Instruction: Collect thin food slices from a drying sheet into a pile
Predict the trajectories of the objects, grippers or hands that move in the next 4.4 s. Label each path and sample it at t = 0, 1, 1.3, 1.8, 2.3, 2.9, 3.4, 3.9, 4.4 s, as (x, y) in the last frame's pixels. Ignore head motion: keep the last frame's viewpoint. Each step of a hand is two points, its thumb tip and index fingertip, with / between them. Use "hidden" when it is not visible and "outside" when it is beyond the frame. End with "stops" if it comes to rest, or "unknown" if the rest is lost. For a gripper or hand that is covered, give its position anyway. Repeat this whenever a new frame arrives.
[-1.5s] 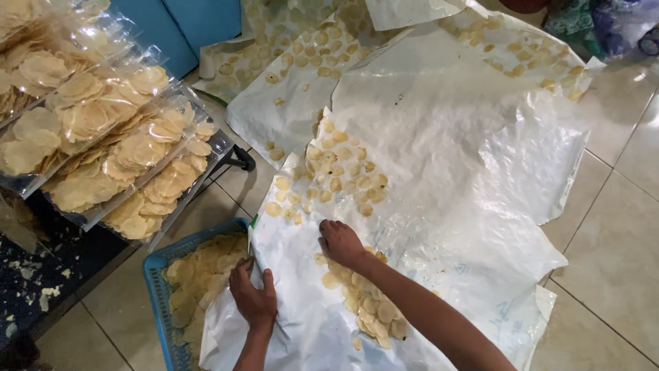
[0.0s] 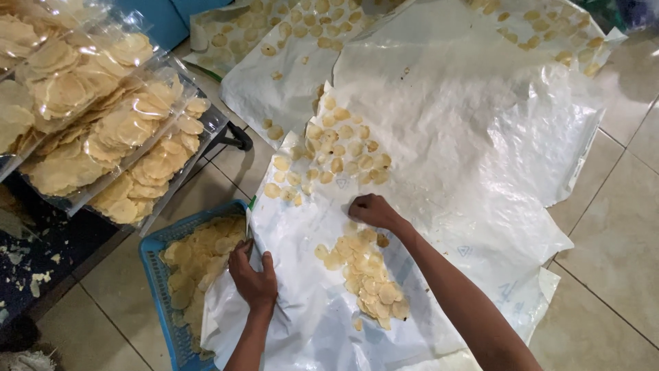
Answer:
right hand: (354, 211)/(361, 217) (379, 174)/(376, 172) (359, 170)/(370, 151) (368, 162)/(370, 161) (362, 169)/(369, 162) (367, 165)/(369, 165) (374, 181)/(377, 180) (386, 184)/(382, 173) (383, 181)/(385, 175)

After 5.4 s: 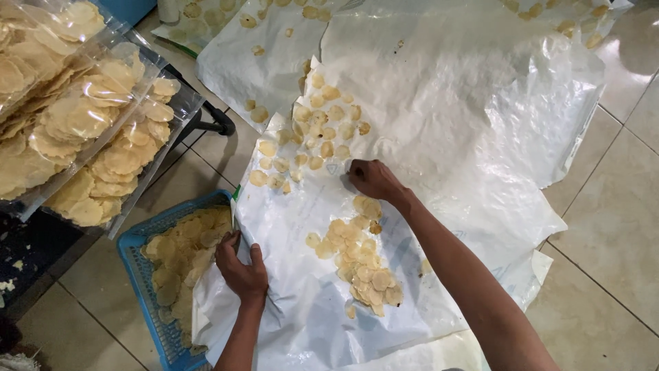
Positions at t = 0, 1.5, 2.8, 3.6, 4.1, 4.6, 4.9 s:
large white plastic sheet: (435, 177) (428, 176) (422, 177) (437, 182) (447, 187) (442, 216) (448, 216)
left hand: (255, 247)/(240, 237) (255, 247)/(241, 238) (256, 242)/(238, 232) (274, 149)/(250, 144) (298, 181)/(301, 175) (310, 231)/(314, 230) (302, 229)/(307, 233)
right hand: (353, 178)/(356, 177) (316, 164)/(317, 155) (300, 192)/(301, 187) (320, 261)/(315, 247) (322, 274)/(323, 269) (331, 253)/(349, 225) (324, 232)/(327, 212)

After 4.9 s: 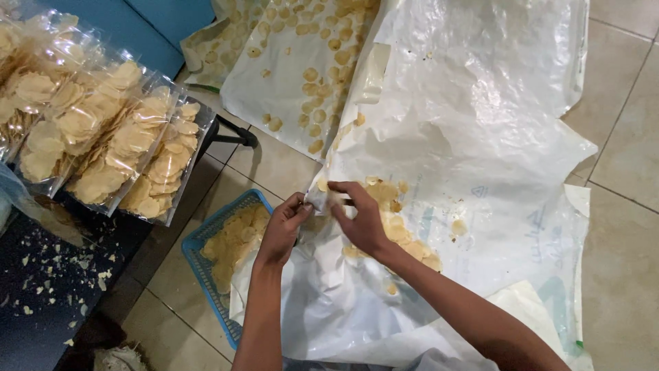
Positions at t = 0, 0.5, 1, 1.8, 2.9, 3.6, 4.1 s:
large white plastic sheet: (443, 165) (447, 166) (437, 167) (432, 168) (432, 172) (433, 170) (421, 172)
thin round yellow slice: (322, 185) (326, 189) (325, 186) (325, 186) (325, 186) (373, 201) hidden
left hand: (312, 204)/(316, 206) (313, 206)/(319, 202) (312, 208)/(316, 210) (309, 205)/(311, 206) (314, 208)/(316, 208) (307, 190)/(317, 195) (313, 204)/(315, 207)
right hand: (331, 203)/(329, 184) (337, 203)/(334, 186) (387, 200)/(374, 204) (320, 228)/(318, 227) (328, 219)/(324, 220) (368, 195)/(362, 198) (342, 217)/(341, 204)

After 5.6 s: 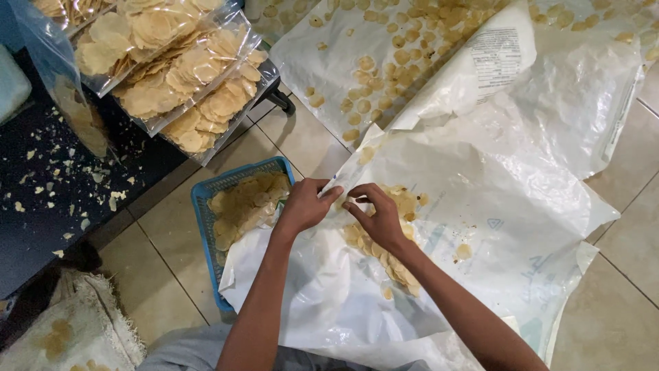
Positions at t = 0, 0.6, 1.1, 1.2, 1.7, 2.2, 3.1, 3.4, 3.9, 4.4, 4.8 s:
large white plastic sheet: (465, 191) (467, 191) (465, 190) (466, 190) (467, 190) (465, 190) (475, 189) (472, 190) (475, 191) (488, 182) (485, 182)
left hand: (340, 188)/(340, 189) (335, 186)/(333, 195) (337, 189)/(332, 195) (341, 190)/(334, 191) (328, 181)/(322, 189) (334, 171)/(331, 165) (358, 147)/(353, 167) (351, 146)/(353, 162) (381, 137)/(385, 117) (398, 112)/(378, 124) (407, 107)/(402, 78)
right hand: (345, 204)/(350, 193) (352, 198)/(354, 196) (342, 198)/(346, 194) (341, 197)/(344, 193) (344, 197)/(341, 194) (348, 214)/(344, 213) (366, 154)/(369, 153) (363, 164)/(370, 162) (385, 161)/(387, 145) (443, 89)/(487, 47) (421, 94)/(415, 72)

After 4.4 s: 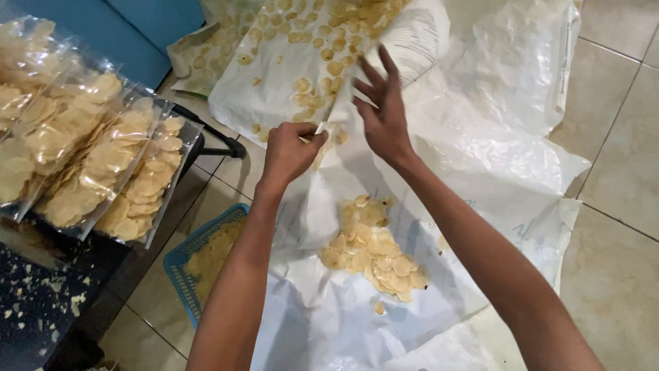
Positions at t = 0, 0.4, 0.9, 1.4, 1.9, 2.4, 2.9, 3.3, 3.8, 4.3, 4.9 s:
left hand: (325, 133)/(308, 150) (332, 126)/(319, 98) (328, 110)/(331, 111) (333, 119)/(336, 121) (333, 92)/(333, 86) (334, 93)/(339, 98) (315, 91)/(321, 101) (320, 94)/(322, 114) (325, 93)/(323, 106) (324, 123)/(310, 108) (316, 131)/(316, 126)
right hand: (358, 100)/(380, 50) (345, 107)/(331, 88) (356, 126)/(351, 100) (375, 58)/(345, 34) (372, 95)/(363, 81) (347, 101)/(354, 90) (363, 118)/(359, 101) (357, 116)/(357, 116) (347, 124)/(349, 124) (362, 152)/(353, 146) (353, 108)/(359, 91)

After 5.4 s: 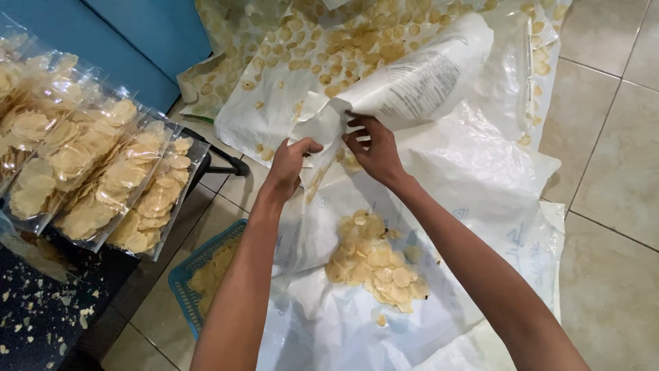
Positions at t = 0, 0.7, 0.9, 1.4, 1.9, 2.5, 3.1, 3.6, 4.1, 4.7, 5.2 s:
left hand: (310, 148)/(308, 146) (315, 140)/(313, 147) (323, 138)/(320, 154) (331, 162)/(326, 162) (310, 160)/(309, 160) (310, 163)/(312, 161) (288, 161)/(292, 156) (287, 161)/(292, 159) (291, 163)/(295, 160) stops
right hand: (346, 134)/(351, 122) (354, 165)/(354, 157) (331, 160)/(337, 165) (338, 167)/(341, 176) (352, 202)/(356, 198) (323, 158)/(338, 159) (340, 188)/(337, 175) (336, 193)/(330, 195) (329, 171)/(331, 174) (339, 171)/(341, 176) (343, 157)/(345, 161)

